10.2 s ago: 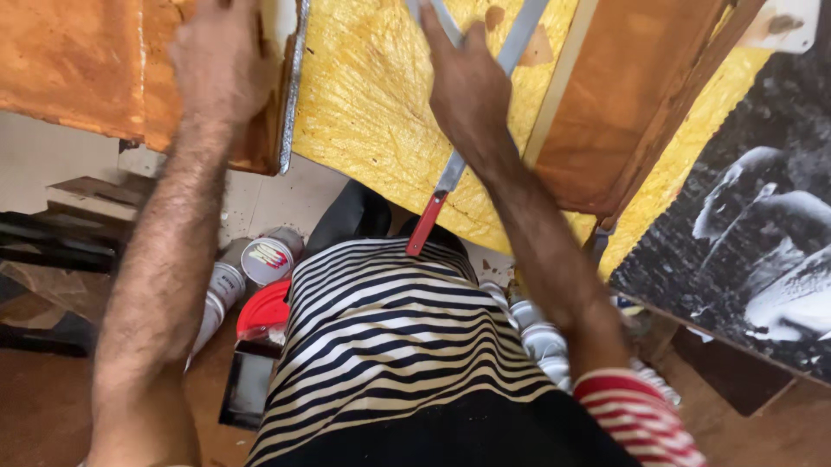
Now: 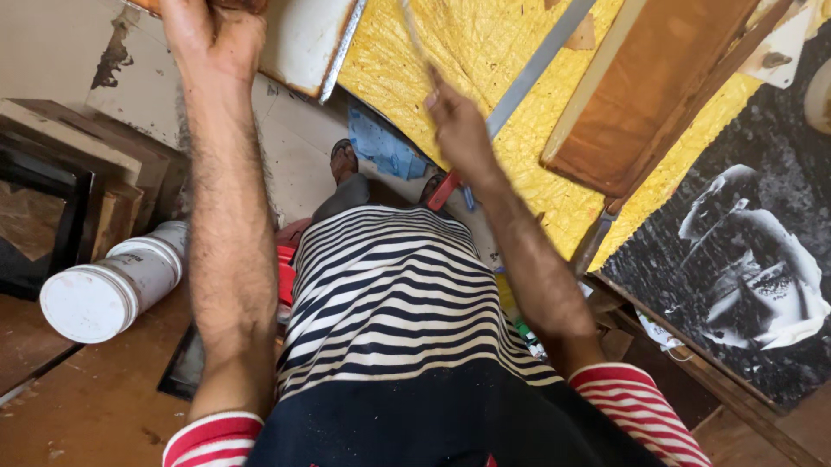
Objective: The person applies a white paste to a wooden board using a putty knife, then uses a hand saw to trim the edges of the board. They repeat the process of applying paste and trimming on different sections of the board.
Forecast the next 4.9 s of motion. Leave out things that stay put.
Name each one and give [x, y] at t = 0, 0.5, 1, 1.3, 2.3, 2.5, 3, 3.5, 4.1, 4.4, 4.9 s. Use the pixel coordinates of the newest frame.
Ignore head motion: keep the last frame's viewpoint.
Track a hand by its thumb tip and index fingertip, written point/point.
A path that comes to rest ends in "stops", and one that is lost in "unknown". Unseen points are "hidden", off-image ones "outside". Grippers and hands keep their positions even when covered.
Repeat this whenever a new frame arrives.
blue-handled palette knife: [428, 71] [416, 58] [379, 118] [517, 162] [688, 260] stops
sponge cake strip with pale patch: hidden hidden [294, 36] outside stops
small pale crumb: hidden hidden hidden [268, 97] [488, 125] [534, 131] stops
right hand: [435, 97]/[438, 70] [414, 86]/[403, 48] [407, 141]/[376, 121] [536, 200]/[530, 169] [648, 193]/[630, 162] [558, 68]/[593, 48] [332, 82]/outside [270, 103]/[298, 16] [260, 77]/outside [263, 76]/[338, 7] outside

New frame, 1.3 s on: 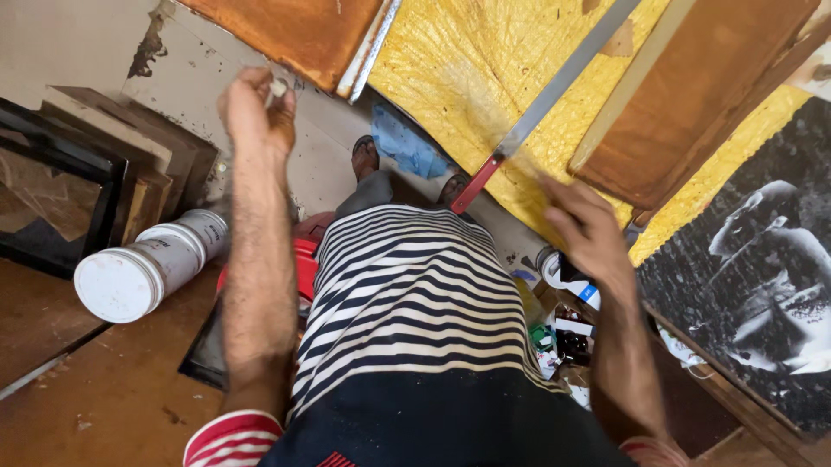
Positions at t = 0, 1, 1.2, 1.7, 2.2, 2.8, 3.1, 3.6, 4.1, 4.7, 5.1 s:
blue-handled palette knife: [526, 166] [698, 275] stops
small pale crumb: [278, 88] [499, 125] [547, 132] stops
left hand: [260, 68]/[258, 60] [490, 143]/[495, 122] [417, 129]/[414, 42] [253, 63]/outside [258, 63]/outside [258, 71]/outside [250, 72]/outside outside outside outside outside
right hand: [542, 207]/[538, 174] [662, 206]/[644, 172] [572, 70]/[610, 50] [338, 78]/outside [274, 97]/[305, 8] [265, 70]/outside [268, 69]/outside outside outside outside outside

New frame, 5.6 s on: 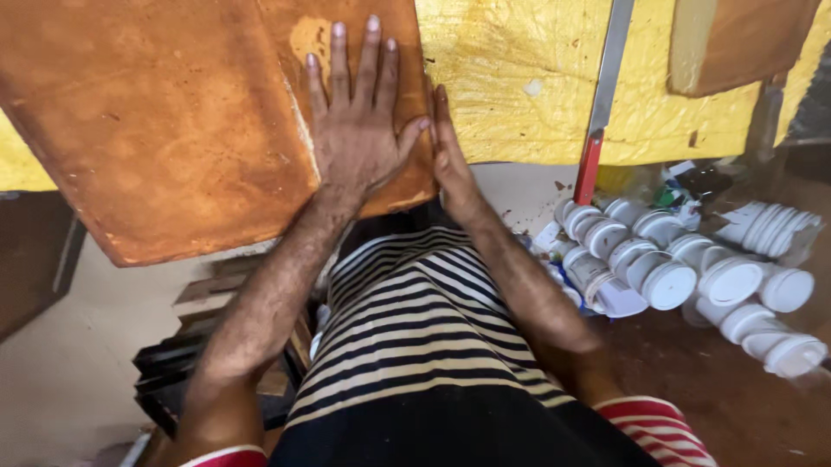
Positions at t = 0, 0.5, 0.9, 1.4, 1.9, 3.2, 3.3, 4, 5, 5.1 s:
large brown sponge cake sheet: [149, 110] [149, 110] [112, 120] [182, 81] [125, 70] [124, 75] [124, 75] [100, 53] [147, 79] [149, 102]
sponge cake strip with pale patch: [357, 71] [357, 71] [336, 3] outside outside outside outside outside outside [338, 37]
silver foil cake board: hidden hidden [175, 85] [230, 38] [185, 21] hidden hidden [175, 0] [222, 32] [223, 63]
left hand: [434, 116]/[389, 42] [352, 178]/[298, 124] [218, 229]/[253, 172] [94, 231]/[14, 232] [128, 183]/[17, 134] [303, 208]/[259, 118] [313, 194]/[277, 121] [283, 211]/[271, 176] [240, 211]/[247, 143] [245, 234]/[249, 177]
right hand: [450, 153]/[451, 85] [458, 161]/[475, 92] [446, 138]/[477, 49] [423, 179]/[449, 86] [417, 136]/[439, 31] [365, 133]/[329, 98] [358, 137]/[323, 104] [413, 103]/[425, 21] [540, 19]/[532, 12] [543, 14]/[534, 7]

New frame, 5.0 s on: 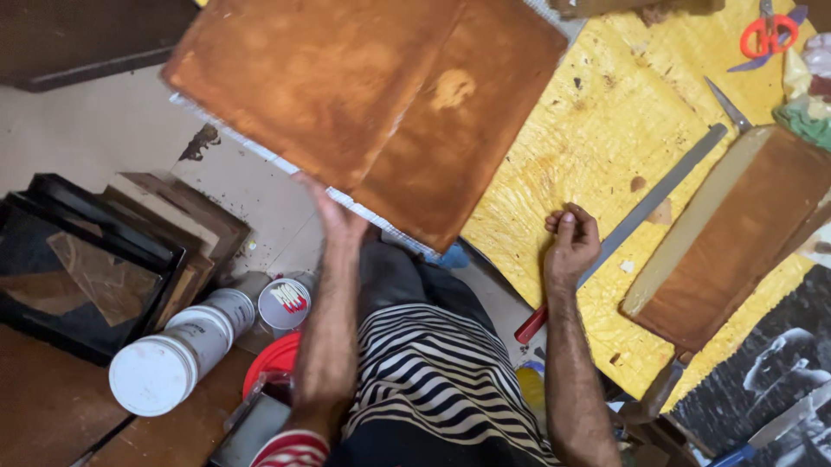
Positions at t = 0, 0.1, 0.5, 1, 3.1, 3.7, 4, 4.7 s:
long red-handled serrated knife: [626, 227] [626, 227] [626, 227] [626, 227] [501, 214] [466, 268] [477, 253] [474, 265]
large brown sponge cake sheet: [312, 65] [299, 75] [245, 127] [376, 62] [568, 40] stops
sponge cake strip with pale patch: [465, 110] [447, 134] [367, 240] [378, 220] [402, 176] stops
silver foil cake board: [370, 78] [352, 93] [296, 149] [390, 142] [489, 216] stops
left hand: [295, 180]/[333, 145] [280, 198]/[313, 166] [225, 266]/[255, 257] [217, 138]/[271, 143] [520, 138]/[518, 119] [483, 198]/[502, 177] [486, 195]/[469, 192] [487, 199]/[501, 182]
right hand: [568, 213]/[565, 206] [571, 211]/[568, 204] [524, 122]/[528, 115] [543, 182]/[538, 205] [456, 301]/[456, 309] [420, 332]/[420, 337] [438, 289]/[444, 292] [427, 316]/[439, 310]

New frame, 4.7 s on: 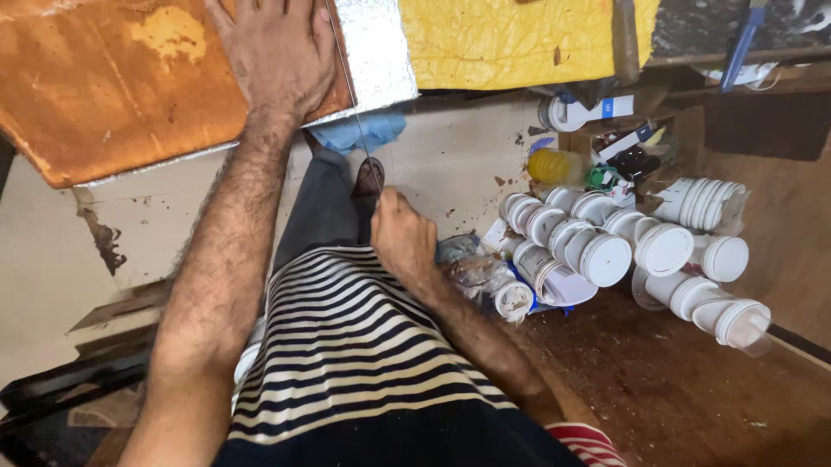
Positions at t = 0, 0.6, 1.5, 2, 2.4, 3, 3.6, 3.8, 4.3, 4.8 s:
long red-handled serrated knife: [353, 104] [336, 58] outside outside stops
small cake offcut: hidden [352, 28] outside outside stops
left hand: [312, 17]/outside [313, 12]/outside outside [418, 28]/outside outside outside outside outside outside unknown
right hand: [375, 198]/[382, 183] [358, 144]/[367, 141] [457, 78]/[478, 80] outside outside outside outside outside outside outside

